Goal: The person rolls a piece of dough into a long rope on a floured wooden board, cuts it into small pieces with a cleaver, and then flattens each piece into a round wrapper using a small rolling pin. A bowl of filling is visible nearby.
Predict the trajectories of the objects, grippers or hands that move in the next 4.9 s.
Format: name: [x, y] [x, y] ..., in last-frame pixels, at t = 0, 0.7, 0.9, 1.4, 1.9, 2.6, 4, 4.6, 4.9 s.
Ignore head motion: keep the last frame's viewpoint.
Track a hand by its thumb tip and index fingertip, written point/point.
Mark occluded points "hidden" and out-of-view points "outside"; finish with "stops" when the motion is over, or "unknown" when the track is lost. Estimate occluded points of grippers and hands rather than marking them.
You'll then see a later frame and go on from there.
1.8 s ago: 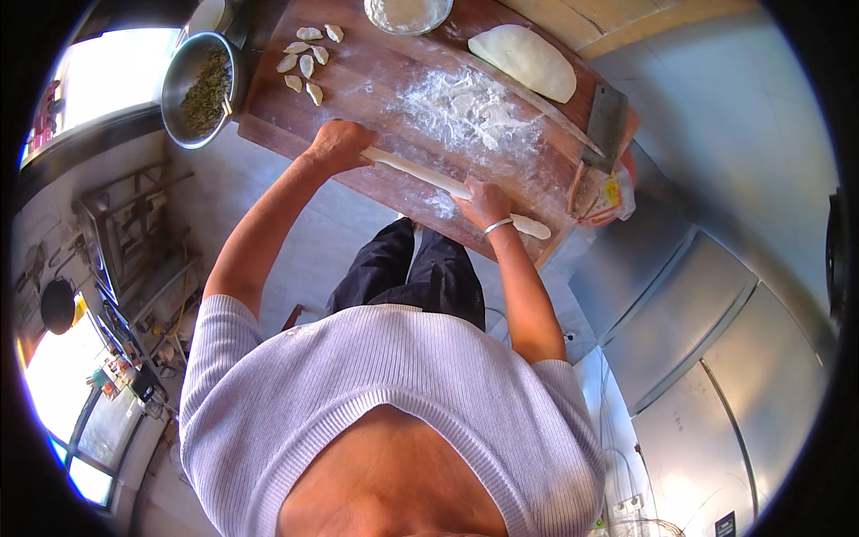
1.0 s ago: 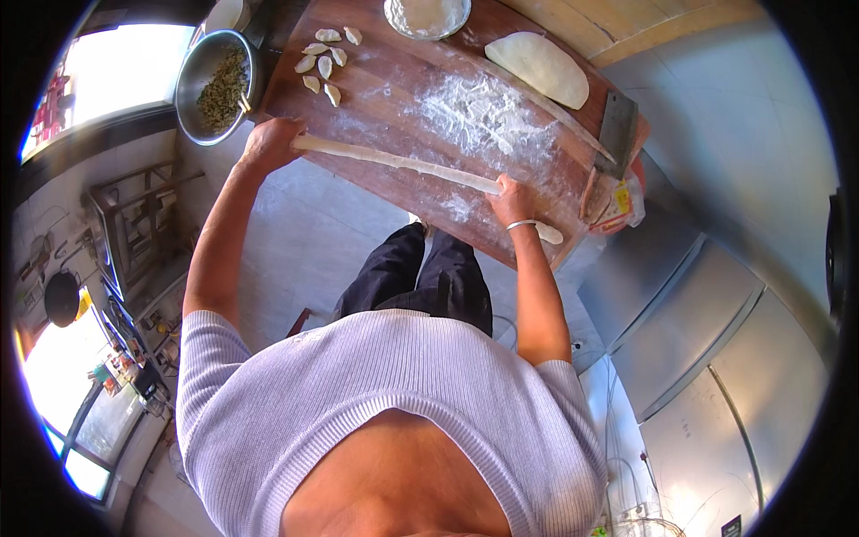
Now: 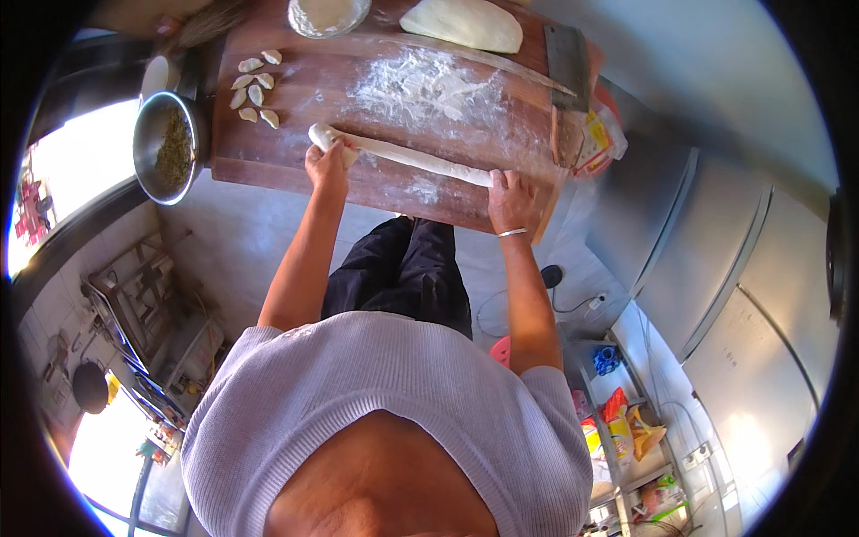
long dough rope: [409, 157] [426, 128] [432, 173] [424, 183] [421, 177] [418, 142] [411, 144] [402, 146] [403, 147]
left hand: [341, 136]/[336, 134] [477, 142]/[468, 95] [434, 204]/[440, 152] [397, 201]/[400, 156] [349, 148]/[350, 136] [427, 156]/[420, 110] [465, 174]/[474, 145] [477, 185]/[475, 167] [470, 188]/[462, 175]
right hand: [494, 182]/[496, 173] [468, 149]/[507, 115] [457, 217]/[491, 177] [465, 238]/[497, 200] [475, 238]/[507, 207] [434, 164]/[480, 128] [529, 164]/[532, 152] [476, 184]/[490, 178] [486, 197]/[505, 194]

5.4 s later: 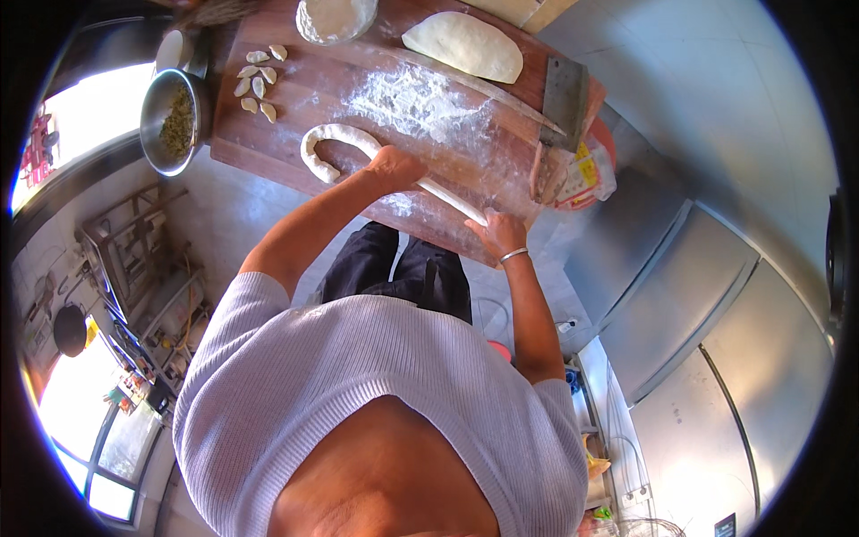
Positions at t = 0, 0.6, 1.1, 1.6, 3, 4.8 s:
steel cleaver: [562, 103] [562, 103] [562, 103] [562, 103] [561, 104] [477, 212]
left hand: [417, 188]/[411, 175] [414, 182]/[408, 164] [370, 158]/[369, 146] [384, 167]/[385, 144] [452, 201]/[458, 192] [462, 202]/[470, 200]
right hand: [466, 221]/[489, 225] [481, 222]/[499, 224] [482, 221]/[501, 224] [471, 213]/[486, 209] [527, 159]/[546, 156] [459, 250]/[464, 249]

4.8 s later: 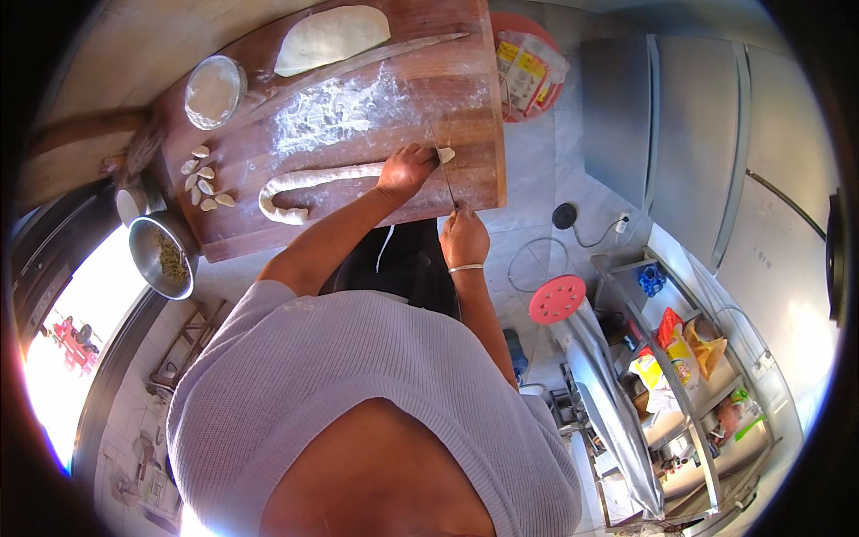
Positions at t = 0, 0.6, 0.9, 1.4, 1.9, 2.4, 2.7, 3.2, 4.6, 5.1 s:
long dough rope: [336, 173] [328, 174] [327, 173] [323, 175] [322, 175] [318, 174] [313, 176] [308, 177] [298, 179] [294, 179]
steel cleaver: [442, 168] [450, 156] [423, 153] [419, 141] [411, 163] [418, 166] [416, 165] [398, 159] [402, 155] [381, 170]
left hand: [429, 168]/[435, 162] [416, 159]/[418, 148] [413, 151]/[411, 144] [408, 162]/[412, 153] [404, 171]/[407, 165] [400, 172]/[403, 162] [391, 160]/[389, 152] [391, 155]/[389, 149] [370, 159]/[367, 150] [364, 155]/[363, 149]
right hand: [452, 212]/[458, 208] [454, 199]/[459, 198] [446, 202]/[449, 199] [443, 188]/[447, 186] [431, 216]/[436, 214] [429, 211]/[435, 211] [428, 213]/[433, 208] [421, 209]/[426, 207] [412, 211]/[419, 211] [408, 214]/[416, 211]

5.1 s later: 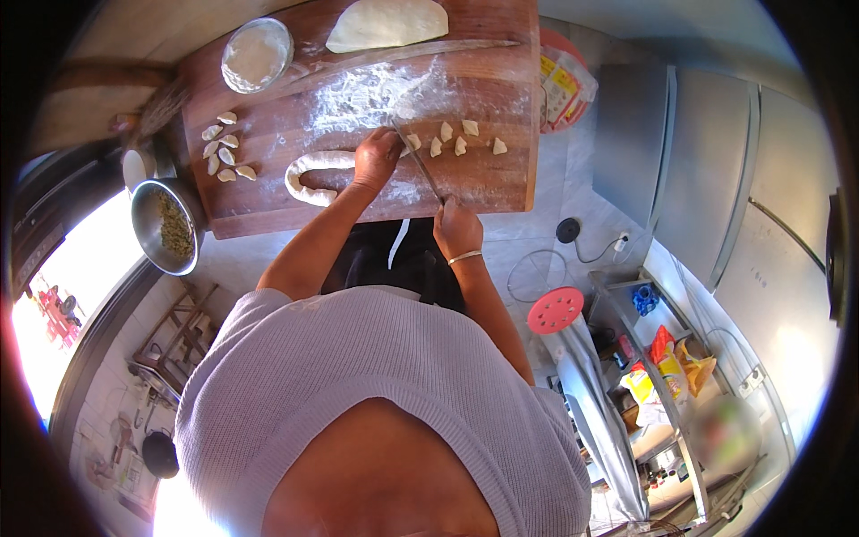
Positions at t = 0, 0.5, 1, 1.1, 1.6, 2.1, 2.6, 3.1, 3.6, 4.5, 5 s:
long dough rope: [325, 160] [318, 160] [318, 161] [318, 160] [313, 159] [310, 161] [305, 161] [306, 162] [301, 163] [297, 169] [300, 171]
steel cleaver: [419, 161] [419, 136] [406, 167] [406, 166] [410, 155] [394, 160] [400, 132] [387, 173] [401, 155] [367, 152] [471, 94]
left hand: [400, 145]/[400, 139] [393, 161]/[395, 149] [395, 169]/[399, 162] [395, 170]/[399, 163] [382, 152]/[380, 145] [378, 145]/[376, 140] [372, 160]/[372, 147] [373, 167]/[375, 162] [365, 163]/[363, 153] [364, 157]/[358, 145] [352, 172]/[349, 155]
right hand: [439, 208]/[447, 206] [434, 189]/[440, 186] [432, 220]/[437, 221] [431, 219]/[437, 221] [425, 200]/[433, 200] [422, 211]/[430, 207] [415, 183]/[423, 183] [421, 218]/[427, 214] [418, 202]/[425, 200] [405, 195]/[410, 191] [475, 160]/[486, 148]

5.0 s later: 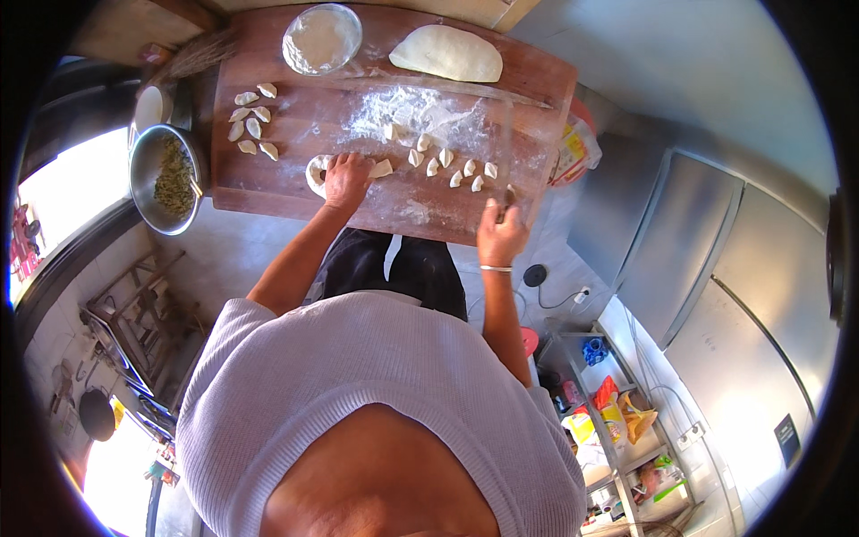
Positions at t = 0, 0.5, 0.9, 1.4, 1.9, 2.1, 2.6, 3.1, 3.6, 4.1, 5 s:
long dough rope: [322, 164] [355, 172] [343, 164] [357, 151] [411, 119] [429, 108] [439, 107] stops
steel cleaver: [509, 145] [551, 81] [538, 78] stops
small dough piece: [510, 193] [510, 193] [510, 193] [510, 193] [510, 193] [510, 193] [509, 194] [463, 179] hidden hidden hidden
left hand: [370, 179]/[372, 163] [345, 175]/[347, 158] [324, 167]/[332, 152] [351, 158]/[354, 145] [371, 136]/[375, 111] [368, 113]/[374, 98] [410, 160]/[396, 138] [355, 175]/[342, 160] [350, 161]/[330, 145] stops
right hand: [492, 201]/[504, 193] [563, 138]/[569, 110] [557, 135]/[558, 108] [427, 160]/[432, 120] [448, 127]/[455, 119] [494, 129]/[504, 119] [492, 197]/[514, 175] [467, 173]/[491, 144] [451, 170]/[470, 155] [458, 136]/[465, 129] [374, 56]/[376, 50]

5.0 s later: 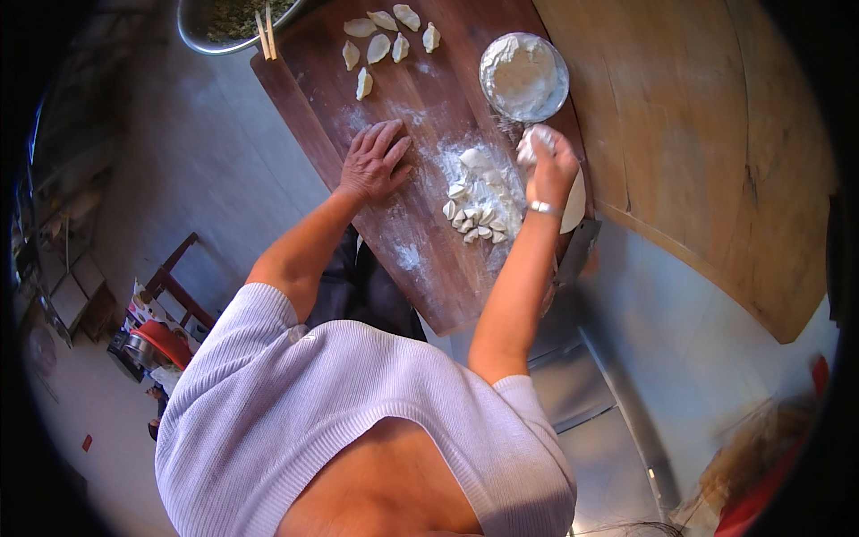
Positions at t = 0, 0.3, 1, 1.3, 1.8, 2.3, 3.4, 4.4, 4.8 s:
thin wooden rolling pin: [527, 198] [527, 198] [527, 198] [527, 198] [523, 190] [520, 184] [428, 255] [418, 254] [420, 257]
small dough piece: hidden hidden hidden hidden hidden hidden [490, 234] [460, 252] [463, 249]
left hand: [406, 166]/[407, 138] [406, 164]/[407, 136] [403, 159]/[406, 133] [404, 160]/[407, 133] [402, 159]/[405, 132] [400, 155]/[404, 129] [394, 231]/[400, 228] [395, 241]/[399, 238] [396, 242]/[398, 240]
right hand: [531, 136]/[535, 131] [479, 210]/[484, 205] [493, 234]/[500, 224] [508, 254]/[516, 241] [538, 233]/[553, 229] [533, 228]/[546, 222] [481, 239]/[490, 231] [421, 270]/[464, 253] [459, 249]/[471, 255]

